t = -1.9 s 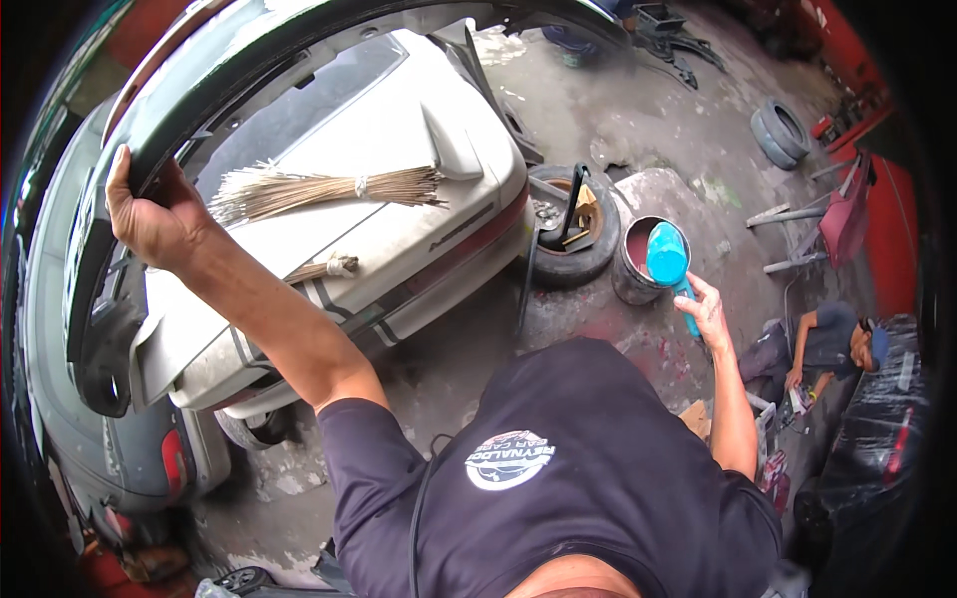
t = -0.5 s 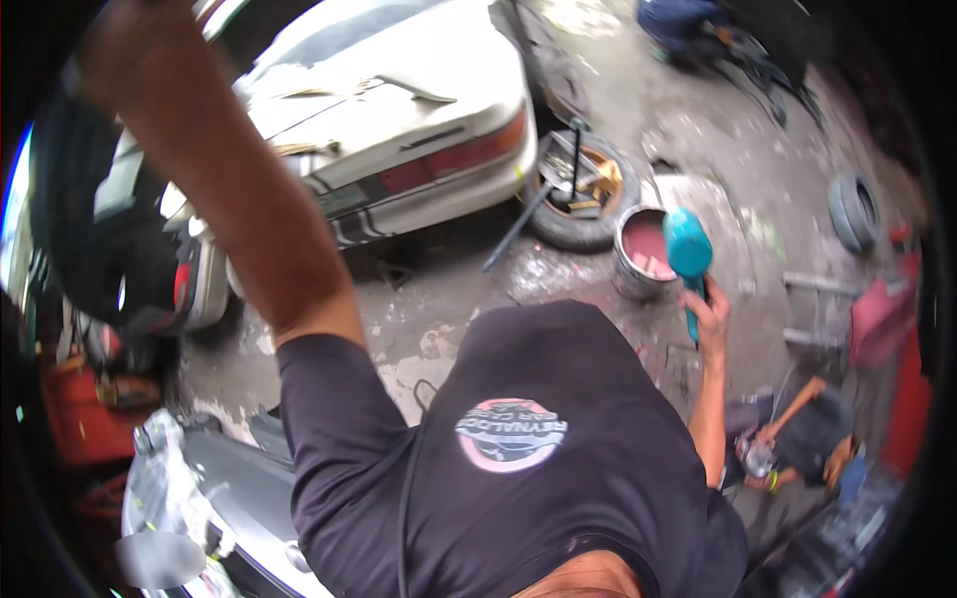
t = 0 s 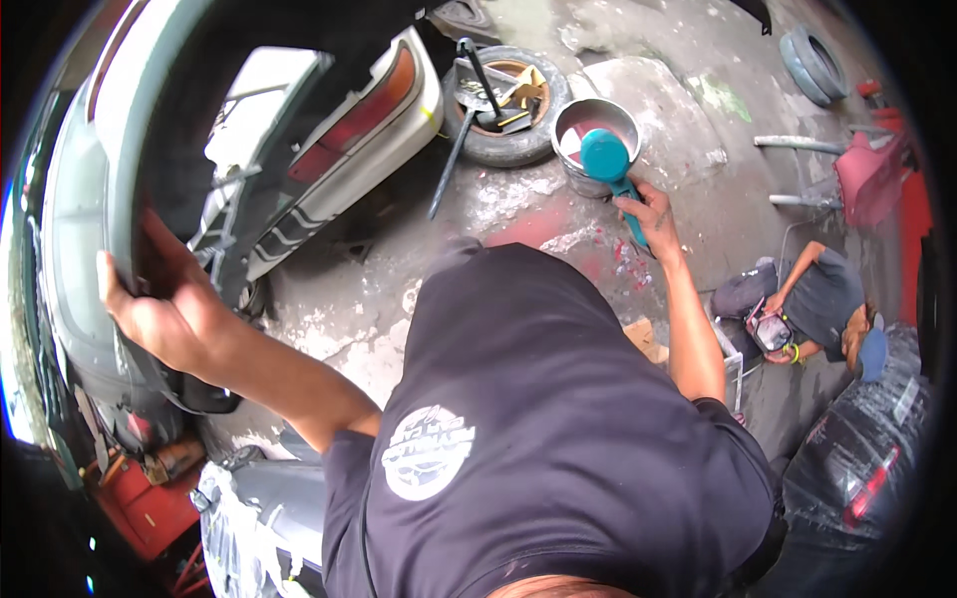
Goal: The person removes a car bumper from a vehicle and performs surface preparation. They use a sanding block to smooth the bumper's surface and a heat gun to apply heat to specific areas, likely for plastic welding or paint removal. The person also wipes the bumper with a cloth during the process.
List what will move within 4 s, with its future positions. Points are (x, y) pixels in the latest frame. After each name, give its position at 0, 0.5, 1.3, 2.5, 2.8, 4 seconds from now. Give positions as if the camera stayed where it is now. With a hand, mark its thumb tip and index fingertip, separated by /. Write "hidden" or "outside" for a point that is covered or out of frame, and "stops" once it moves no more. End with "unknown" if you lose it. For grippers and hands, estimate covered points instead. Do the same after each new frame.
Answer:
grey car bumper: (209, 75) (558, 168) (559, 169) (590, 139) (611, 135) (549, 153)
turquoise heat gun: (606, 158) (614, 237) (609, 205) (619, 175) (614, 179) (549, 201)
left hand: (106, 267)/(114, 230) (386, 221)/(391, 224) (439, 162)/(448, 166) (575, 98)/(572, 87) (642, 108)/(644, 87) (507, 105)/(511, 99)
right hand: (622, 202)/(616, 179) (638, 267)/(638, 245) (624, 235)/(631, 216) (628, 218)/(638, 195) (618, 221)/(632, 199) (555, 237)/(564, 216)

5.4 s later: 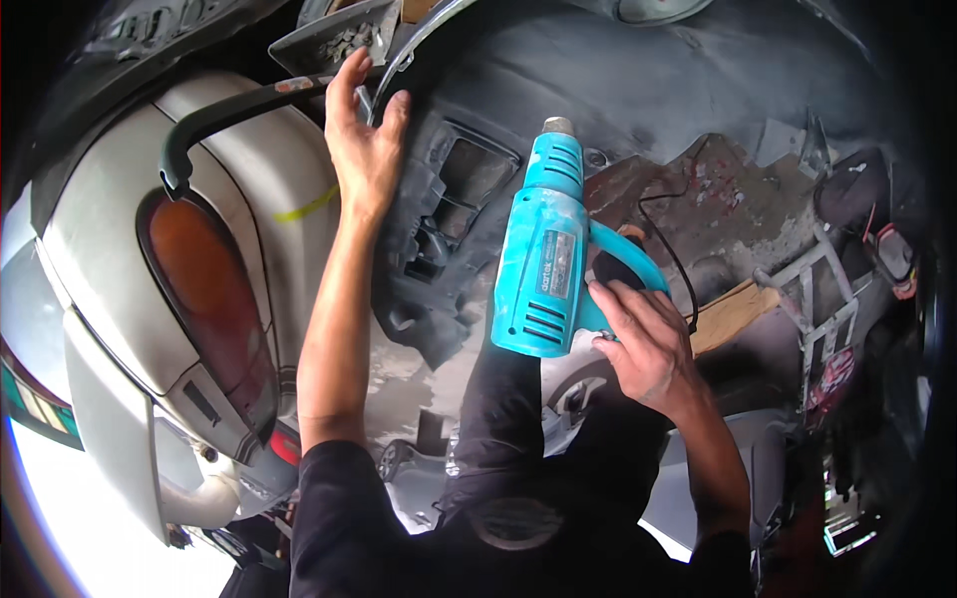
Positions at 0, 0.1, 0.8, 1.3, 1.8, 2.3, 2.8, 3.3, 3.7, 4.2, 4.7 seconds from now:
grey car bumper: (583, 82) (461, 107) stops
turquoise heat gun: (543, 251) (532, 241) (538, 219) (529, 192) (531, 174) (525, 163) (516, 171) stops
left hand: (415, 93)/(382, 57) (412, 175)/(402, 148) (524, 273)/(507, 201) (522, 248)/(489, 180) (581, 334)/(566, 308) (566, 313)/(556, 303) (553, 305)/(544, 297) (546, 301)/(539, 296) stops
right hand: (605, 340)/(596, 285) (607, 325)/(588, 273) (633, 288)/(592, 244) (626, 254)/(592, 198) (620, 236)/(584, 188) (612, 227)/(574, 180) (605, 234)/(566, 187) stops

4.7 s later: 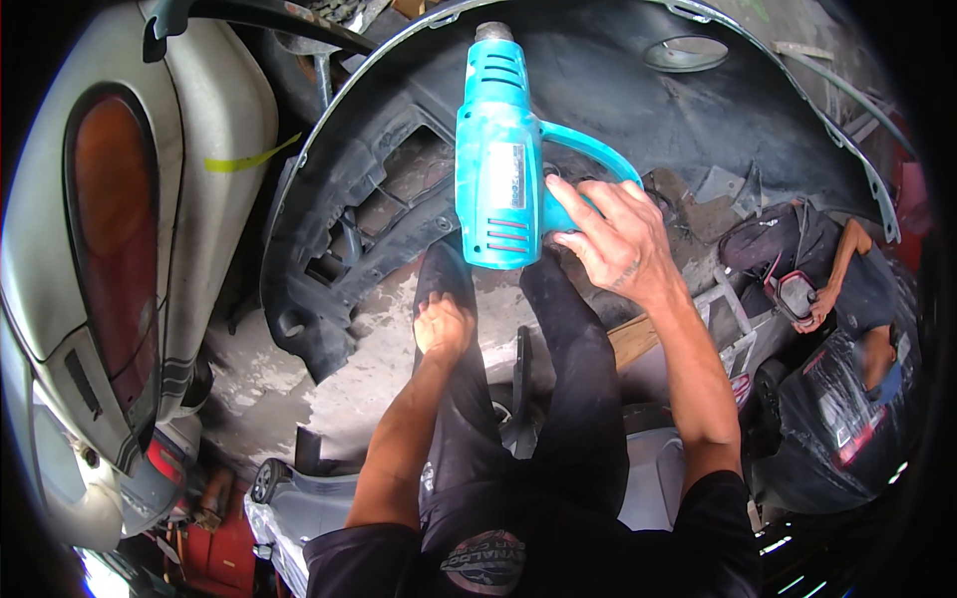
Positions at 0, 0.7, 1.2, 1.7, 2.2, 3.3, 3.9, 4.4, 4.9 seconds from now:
turquoise heat gun: (499, 158) (503, 161) (513, 189) (519, 209) (514, 195) (500, 162) stops
left hand: (460, 309)/(450, 306) (457, 302)/(450, 297) (447, 303)/(439, 292) (444, 313)/(439, 298) (454, 316)/(449, 301) (475, 318)/(470, 309) stops
right hand: (567, 239)/(557, 183) (573, 247)/(559, 185) (582, 271)/(562, 207) (579, 275)/(560, 220) (577, 265)/(556, 215) (575, 233)/(552, 186) (576, 236)/(554, 185) (575, 238)/(556, 183) (578, 242)/(563, 187)

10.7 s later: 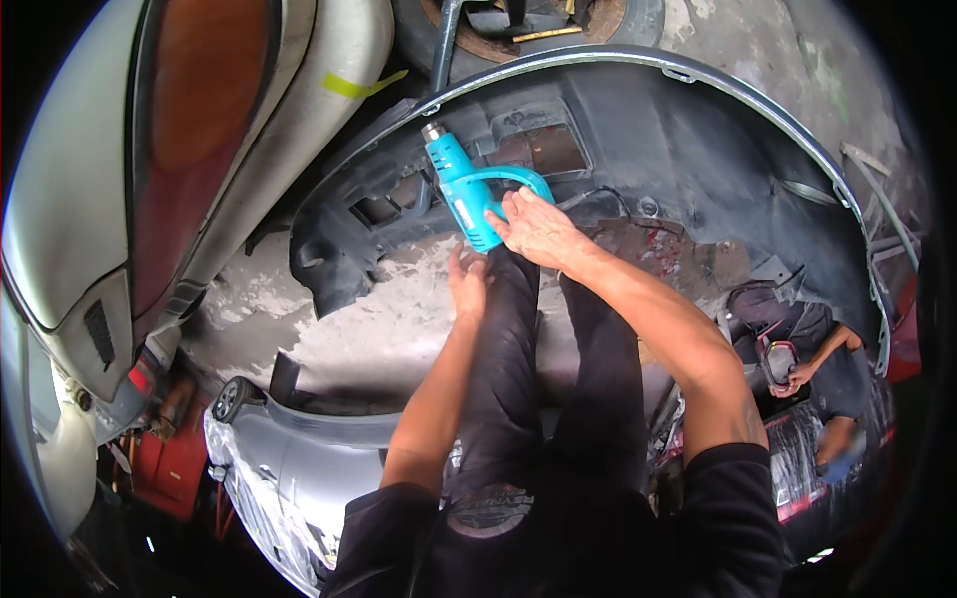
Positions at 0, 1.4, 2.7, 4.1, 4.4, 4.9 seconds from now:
grey car bumper: (606, 132) (683, 133) (683, 111) (652, 128) (649, 112) (672, 105)
turquoise heat gun: (467, 194) (449, 204) (504, 137) stops
brown wooden sanding block: hidden hidden hidden hidden (682, 141) (704, 81)
left hand: (484, 263)/(463, 245) (463, 229)/(432, 232) (650, 98)/(664, 106) (595, 139)/(594, 136) (597, 124)/(600, 122) (633, 92)/(604, 92)
right hand: (515, 232)/(496, 211) (778, 126)/(741, 79) (714, 87)/(688, 80) (697, 148)/(680, 132) (692, 148)/(685, 135) (713, 91)/(701, 80)

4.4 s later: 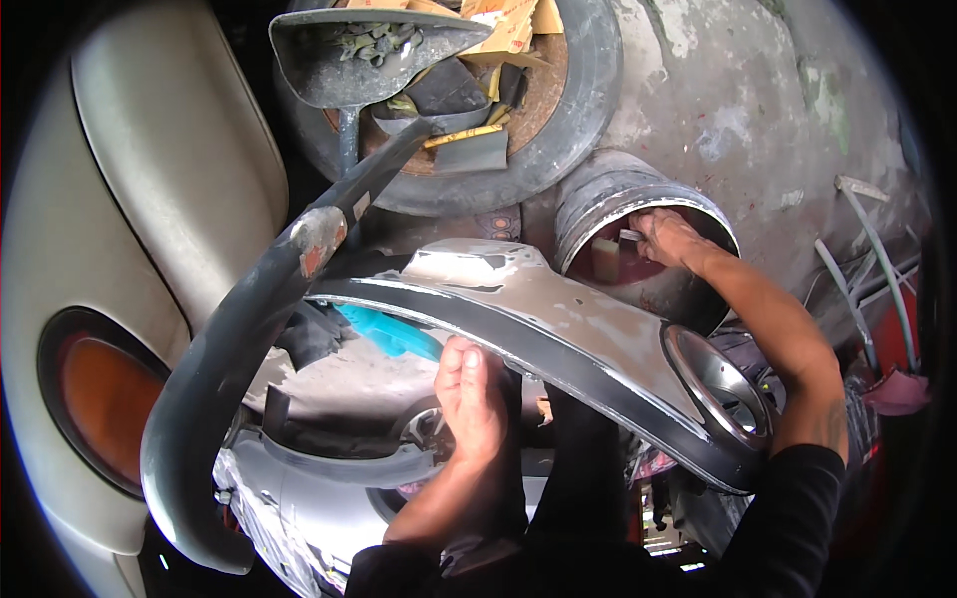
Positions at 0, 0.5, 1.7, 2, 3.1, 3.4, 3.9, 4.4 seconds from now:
grey car bumper: (538, 326) (557, 337) stops
brown wooden sanding block: (632, 236) (632, 258) (610, 262) (606, 263) (609, 255) (614, 251) (609, 253) (599, 262)
left hand: (468, 357)/(482, 333) (488, 365)/(486, 302) (506, 387)/(549, 333) (508, 388)/(553, 334) (521, 374)/(530, 312) (514, 378)/(529, 319) (498, 386)/(543, 325) (499, 393)/(560, 328)
right hand: (643, 247)/(638, 228) (640, 277)/(630, 254) (608, 288)/(595, 265) (602, 291)/(597, 262) (606, 279)/(595, 256) (614, 279)/(604, 256) (605, 282)/(603, 257) (601, 294)/(596, 263)

